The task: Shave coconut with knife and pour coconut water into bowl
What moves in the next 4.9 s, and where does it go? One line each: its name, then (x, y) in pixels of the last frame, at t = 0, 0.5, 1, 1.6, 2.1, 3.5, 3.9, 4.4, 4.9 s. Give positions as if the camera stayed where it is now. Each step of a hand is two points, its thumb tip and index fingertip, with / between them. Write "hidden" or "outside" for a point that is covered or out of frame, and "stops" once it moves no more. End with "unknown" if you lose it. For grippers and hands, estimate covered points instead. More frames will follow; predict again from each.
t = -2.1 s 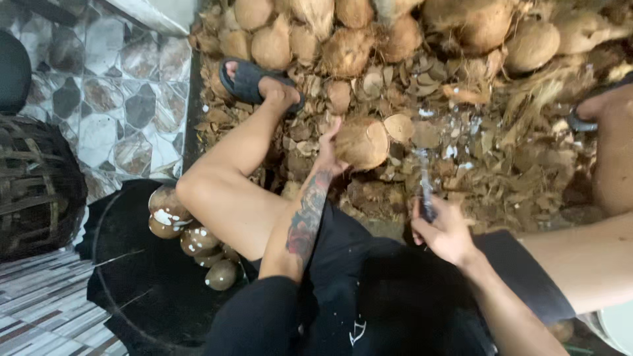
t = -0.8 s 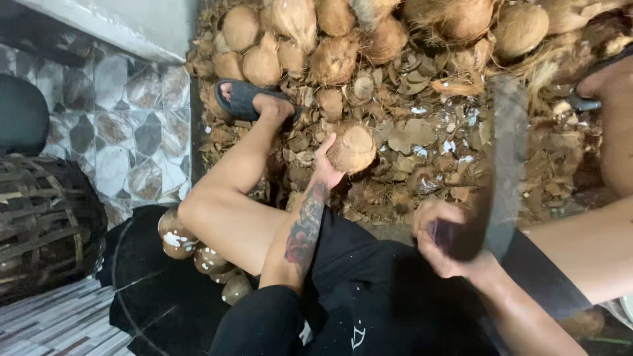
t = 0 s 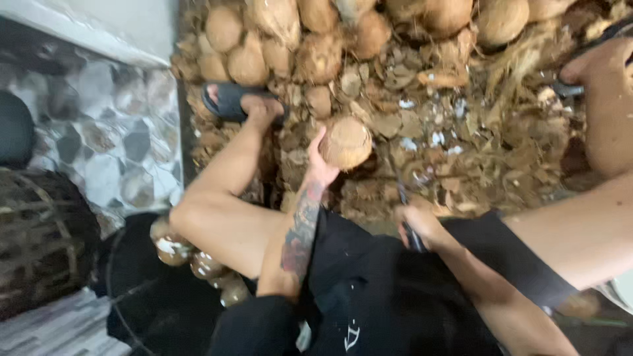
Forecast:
curved knife with black handle: (402, 193) (389, 176) (444, 178) (557, 230) (476, 166) (399, 187) (554, 305) (495, 172) (379, 175)
left hand: (324, 131)/(340, 130) (329, 133)/(342, 132) (334, 139)/(340, 127) (342, 136)/(342, 130) (338, 136)/(340, 127) (337, 138)/(345, 141) (335, 139)/(345, 138) (333, 135)/(338, 130) (336, 130)/(340, 118)
right hand: (393, 224)/(400, 238) (389, 217)/(401, 230) (401, 258)/(410, 262) (414, 230)/(413, 230) (411, 213)/(414, 225) (400, 222)/(411, 232) (405, 237)/(404, 240) (407, 230)/(408, 229) (391, 228)/(397, 235)

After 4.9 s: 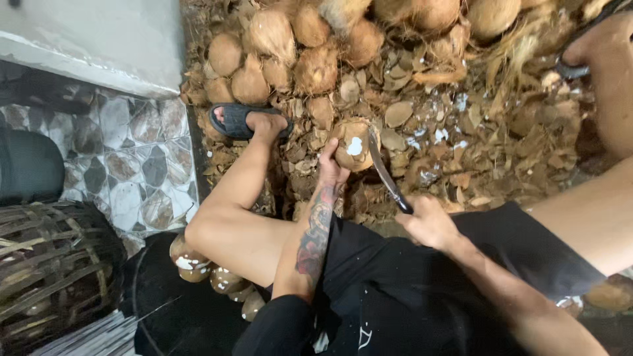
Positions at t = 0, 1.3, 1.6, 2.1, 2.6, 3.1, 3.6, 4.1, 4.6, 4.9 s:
brown coconut: (354, 145) (346, 150) (340, 154) (354, 163) (350, 145) (353, 145) (348, 151) (353, 145) (354, 150) (362, 151)
curved knife with black handle: (383, 172) (546, 295) (410, 173) (403, 182) (390, 200) (397, 181) (425, 169) (392, 172) (410, 194) (389, 178)
left hand: (336, 132)/(341, 119) (325, 130)/(351, 135) (331, 123)/(348, 123) (345, 145)/(351, 140) (343, 145)/(344, 127) (331, 135)/(346, 134) (323, 121)/(340, 119) (337, 129)/(348, 130) (344, 131)/(351, 134) (353, 131)/(364, 133)
right hand: (398, 224)/(406, 230) (414, 234)/(413, 229) (417, 217)/(420, 227) (416, 225)/(425, 240) (389, 261)/(401, 272) (410, 224)/(418, 230) (424, 209)/(432, 221) (409, 213)/(410, 208) (422, 205)/(426, 209) (412, 224)/(415, 226)

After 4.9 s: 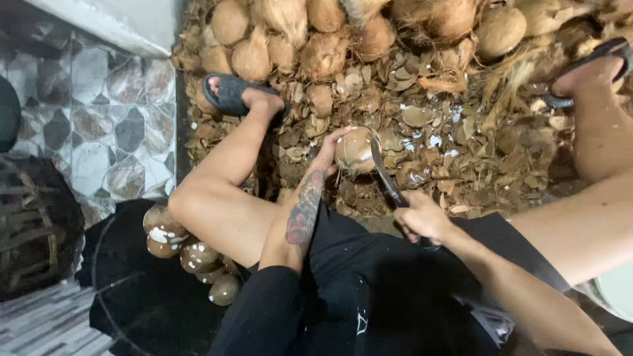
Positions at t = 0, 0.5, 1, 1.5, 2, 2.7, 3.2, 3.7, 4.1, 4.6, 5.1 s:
brown coconut: (357, 150) (348, 140) (355, 147) (348, 144) (435, 74) outside outside outside outside outside outside
curved knife with black handle: (384, 178) (467, 193) (384, 182) (404, 188) (541, 163) outside outside outside outside outside outside
left hand: (352, 129)/(361, 132) (331, 125)/(349, 129) (342, 122)/(356, 127) (328, 115)/(340, 121) (423, 50)/(441, 57) outside outside outside outside outside outside
right hand: (400, 226)/(403, 228) (407, 215)/(413, 222) (404, 226)/(406, 229) (402, 213)/(408, 215) (520, 235)/(532, 243) outside outside outside outside outside outside

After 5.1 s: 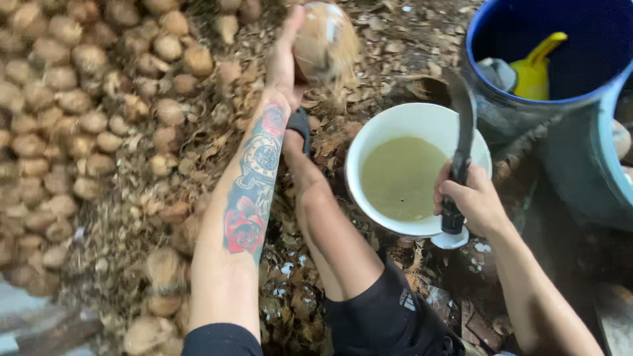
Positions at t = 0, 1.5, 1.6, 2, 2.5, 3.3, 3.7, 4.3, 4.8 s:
brown coconut: (325, 44) (246, 349) (246, 351) (247, 355) (240, 349) outside outside (238, 351) (251, 351)
curved knife with black handle: (463, 143) (265, 355) (289, 340) (287, 349) outside (244, 340) (278, 339) (275, 325) (276, 345)
left hand: (296, 19)/(311, 25) (223, 354)/(243, 336) outside/(237, 342) (221, 354)/(244, 339) outside/(229, 333) outside/(228, 344) outside/(220, 348) outside/(232, 346) (227, 355)/(240, 342)
right hand: (442, 197)/(443, 198) outside outside outside outside outside outside (299, 355)/(307, 354) outside

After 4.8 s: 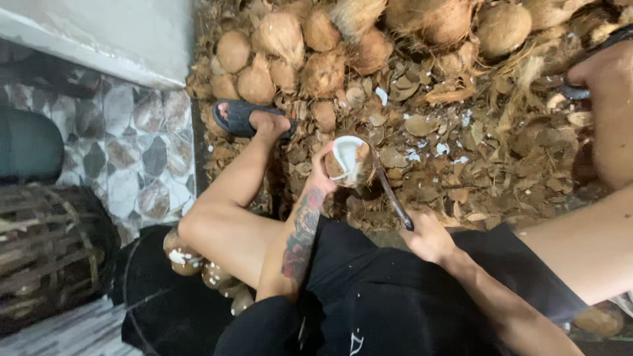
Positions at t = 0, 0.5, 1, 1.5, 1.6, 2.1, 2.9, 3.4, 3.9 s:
curved knife with black handle: (387, 188) (382, 182) (459, 309) (388, 192) (431, 210) (425, 166) (396, 203) (513, 289) (421, 189)
left hand: (335, 143)/(346, 145) (335, 136)/(344, 136) (319, 137)/(352, 138) (338, 140)/(354, 135) (335, 137)/(356, 138) (329, 135)/(347, 137) (335, 135)/(360, 140) (340, 145)/(352, 146) (329, 139)/(349, 134)
right hand: (400, 234)/(405, 238) (389, 239)/(390, 244) (417, 277)/(418, 273) (398, 238)/(406, 243) (402, 250)/(408, 257) (413, 228)/(415, 226) (396, 227)/(400, 230) (404, 262)/(415, 254) (412, 229)/(412, 235)

